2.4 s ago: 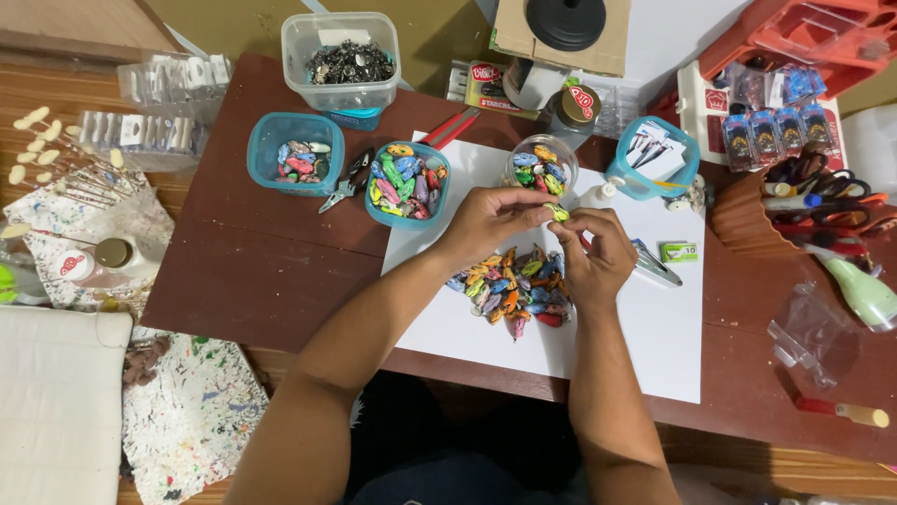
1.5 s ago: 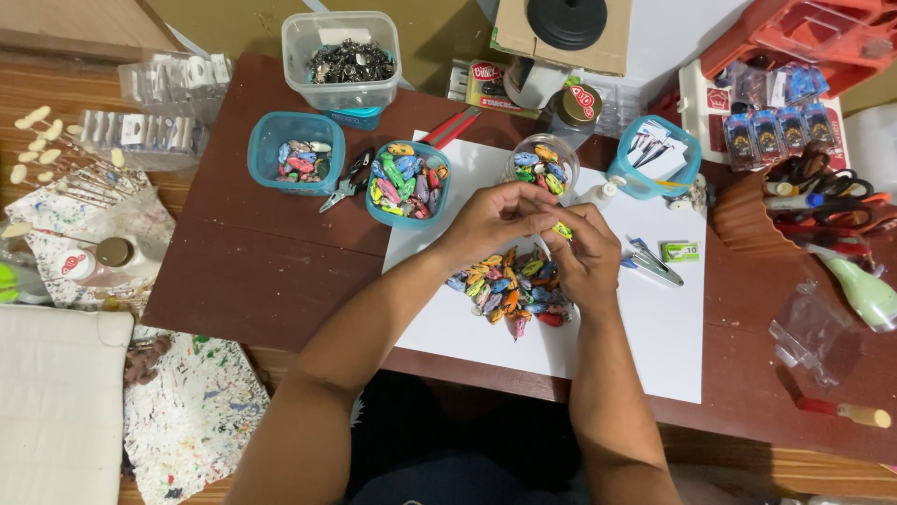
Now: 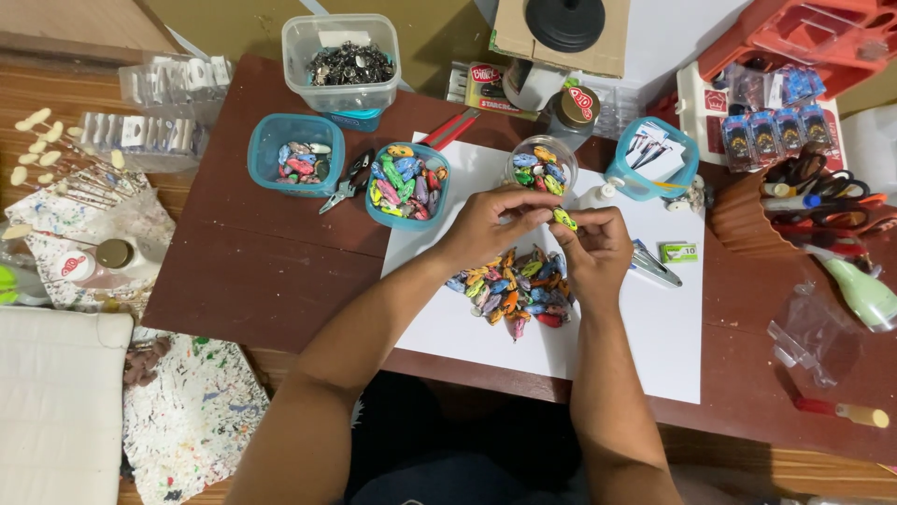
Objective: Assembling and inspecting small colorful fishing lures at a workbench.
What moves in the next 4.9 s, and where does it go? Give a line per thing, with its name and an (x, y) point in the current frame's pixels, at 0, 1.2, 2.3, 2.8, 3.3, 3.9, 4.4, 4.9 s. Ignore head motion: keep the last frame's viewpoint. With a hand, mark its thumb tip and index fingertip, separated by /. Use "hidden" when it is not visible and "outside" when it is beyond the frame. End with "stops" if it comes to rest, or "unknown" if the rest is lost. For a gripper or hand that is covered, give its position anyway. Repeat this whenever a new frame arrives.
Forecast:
left hand: (547, 212)/(562, 196) (546, 216)/(559, 211) (549, 221)/(553, 191) (549, 219)/(552, 182) (551, 222)/(554, 174) (550, 222)/(562, 202) (550, 218)/(559, 203) (548, 214)/(553, 201)

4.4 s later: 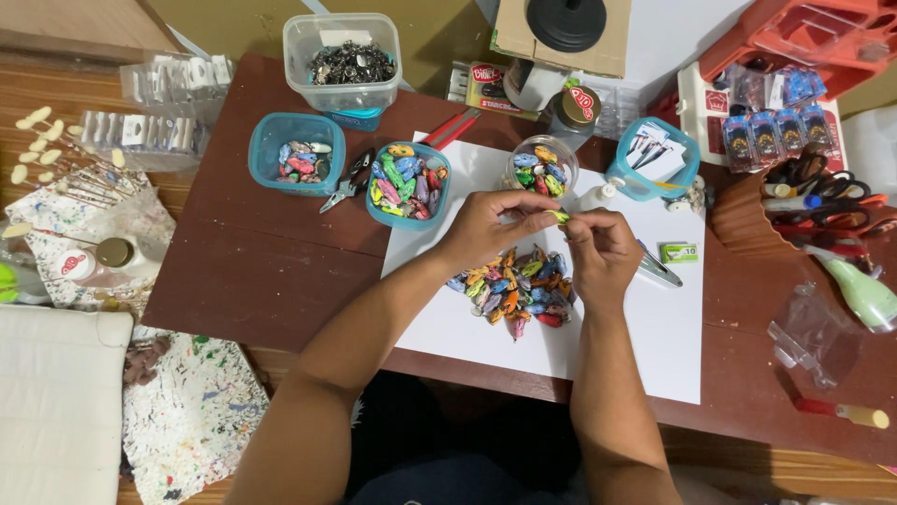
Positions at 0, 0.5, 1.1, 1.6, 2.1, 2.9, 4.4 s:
left hand: (552, 218)/(561, 204) (550, 214)/(555, 201) (550, 217)/(555, 207) (554, 222)/(555, 201) (557, 236)/(560, 214) (550, 224)/(557, 201) (548, 216)/(548, 182)
right hand: (571, 225)/(574, 217) (555, 222)/(563, 211) (547, 225)/(556, 207) (557, 224)/(567, 206) (548, 226)/(555, 211) (567, 223)/(577, 205) (572, 219)/(580, 200)

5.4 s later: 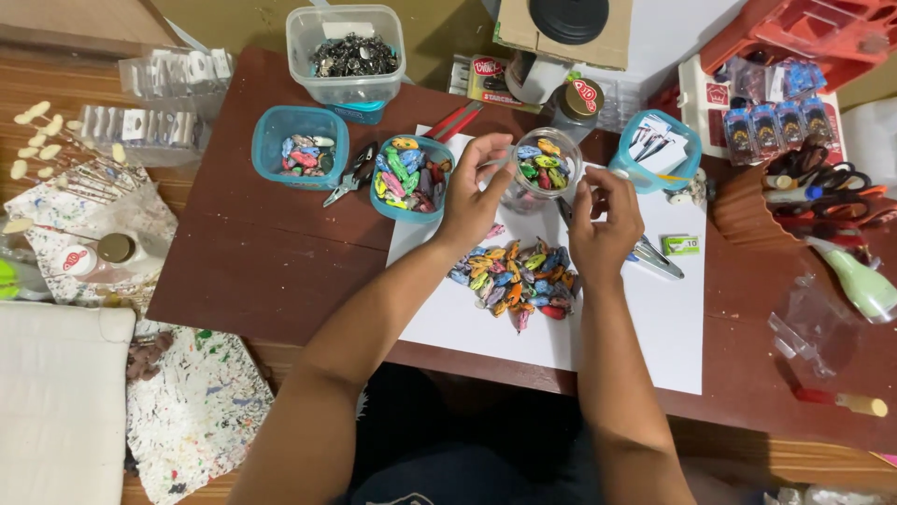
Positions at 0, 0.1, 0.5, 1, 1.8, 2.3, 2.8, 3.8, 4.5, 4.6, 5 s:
pink fishing lure: (495, 230) (495, 230) (495, 230) (518, 220) (561, 201) (556, 205) (557, 203) (558, 203) (563, 204) (567, 201) (583, 188)
left hand: (514, 166)/(508, 139) (515, 168)/(509, 140) (511, 172)/(502, 157) (512, 167)/(500, 152) (557, 212)/(566, 189) (553, 203)/(562, 191) (554, 203)/(563, 189) (552, 204)/(563, 190) (552, 203)/(563, 187) (550, 198)/(559, 177) unknown
right hand: (588, 180)/(588, 169) (584, 191)/(587, 180) (524, 222)/(522, 208) (491, 241)/(491, 235) (575, 205)/(574, 186) (553, 213)/(569, 212) (557, 212)/(570, 208) (553, 214)/(570, 205) (558, 210)/(573, 200) (564, 207)/(579, 198) (583, 193)/(597, 186)

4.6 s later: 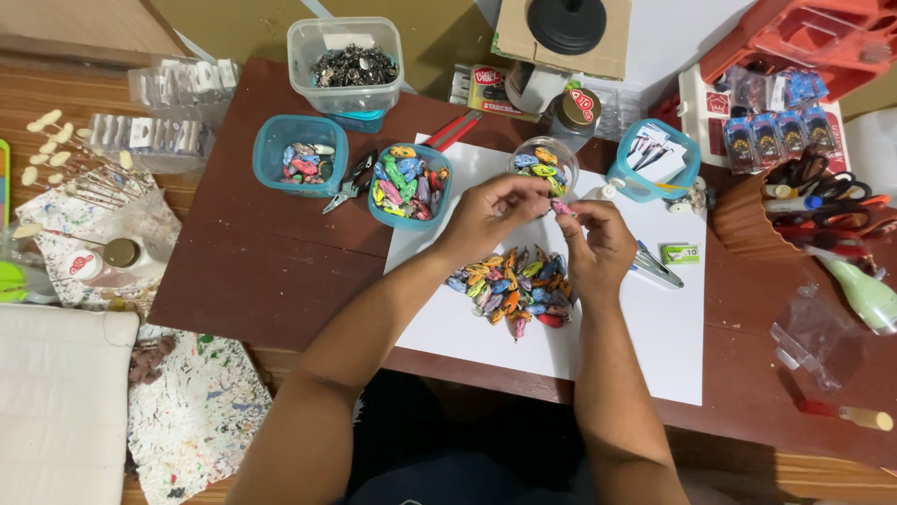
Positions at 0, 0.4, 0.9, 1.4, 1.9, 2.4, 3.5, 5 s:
pink fishing lure: (561, 208) (576, 195) (573, 195) (547, 206) (538, 212) (539, 213) (544, 221) (531, 220)
right hand: (558, 214)/(573, 204) (577, 200)/(591, 193) (573, 200)/(587, 192) (545, 212)/(555, 190) (531, 221)/(548, 214) (533, 221)/(548, 208) (529, 226)/(538, 205) (529, 228)/(524, 220)

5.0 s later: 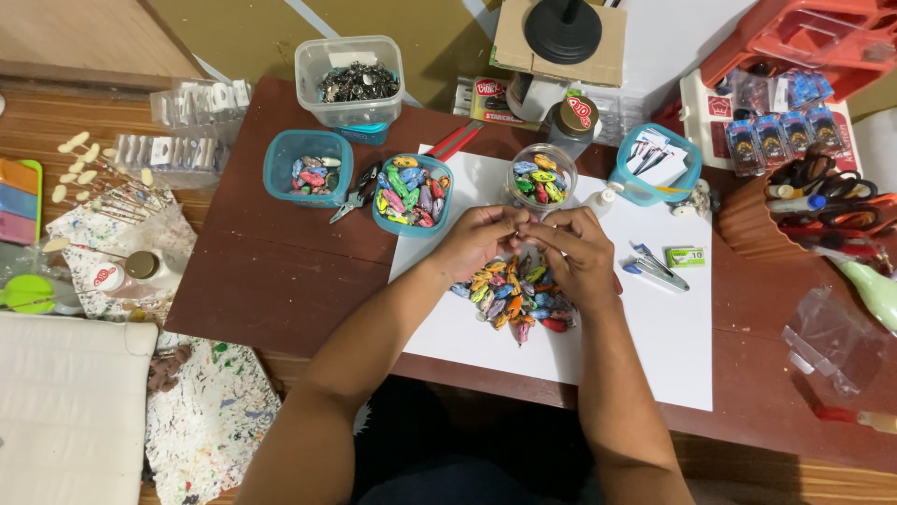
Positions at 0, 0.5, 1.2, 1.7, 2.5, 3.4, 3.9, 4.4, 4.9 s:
left hand: (522, 218)/(531, 219) (525, 210)/(528, 201) (533, 231)/(538, 195) (533, 233)/(544, 212) (533, 235)/(539, 213) (543, 245)/(544, 224) (541, 241)/(543, 218) (535, 234)/(536, 215) (535, 235)/(535, 216)
right hand: (529, 232)/(524, 224) (544, 225)/(554, 218) (544, 228)/(548, 223) (541, 232)/(553, 229) (540, 233)/(548, 210) (532, 239)/(541, 229) (533, 237)/(541, 219) stops

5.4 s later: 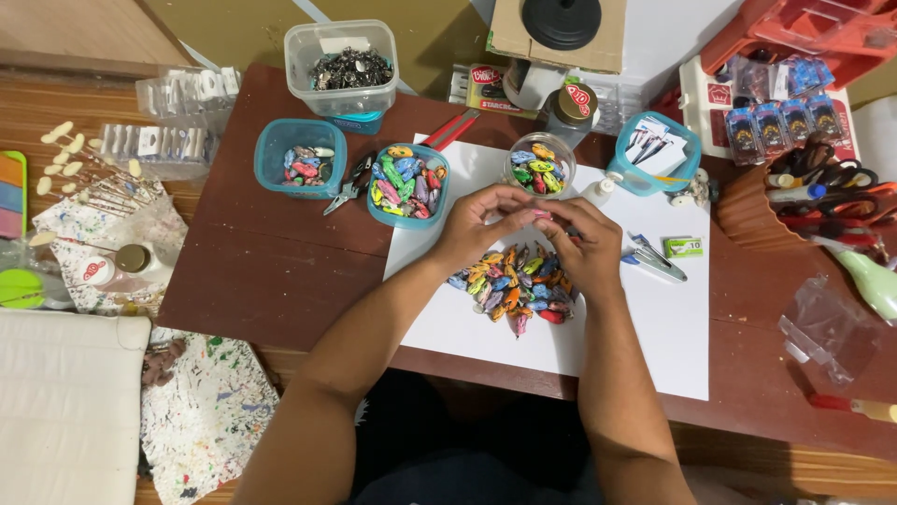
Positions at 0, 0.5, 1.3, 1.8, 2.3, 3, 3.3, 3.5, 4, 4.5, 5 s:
pink fishing lure: (540, 212) (546, 211) (541, 213) (542, 214) (569, 187) hidden hidden hidden hidden hidden hidden
small white plastic bottle: (600, 191) (600, 191) (600, 191) (600, 191) (600, 191) (600, 191) (600, 191) (600, 191) (599, 196) (595, 198) (620, 187)
left hand: (528, 216)/(531, 199) (525, 208)/(535, 200) (528, 218)/(532, 198) (527, 218)/(533, 203) (506, 190)/(509, 170) (508, 191)/(507, 172) (508, 191)/(508, 172) (509, 191)/(509, 172) (509, 194)/(510, 174) (523, 206)/(529, 195) (542, 254)/(541, 243)
right hand: (533, 216)/(537, 200) (540, 217)/(549, 201) (536, 222)/(549, 207) (539, 220)/(550, 207) (570, 191)/(581, 190) (581, 191)/(585, 187) (596, 184)/(614, 173) (600, 186)/(609, 172) (601, 185)/(607, 182) (619, 182)/(636, 174) (664, 185)/(670, 173)

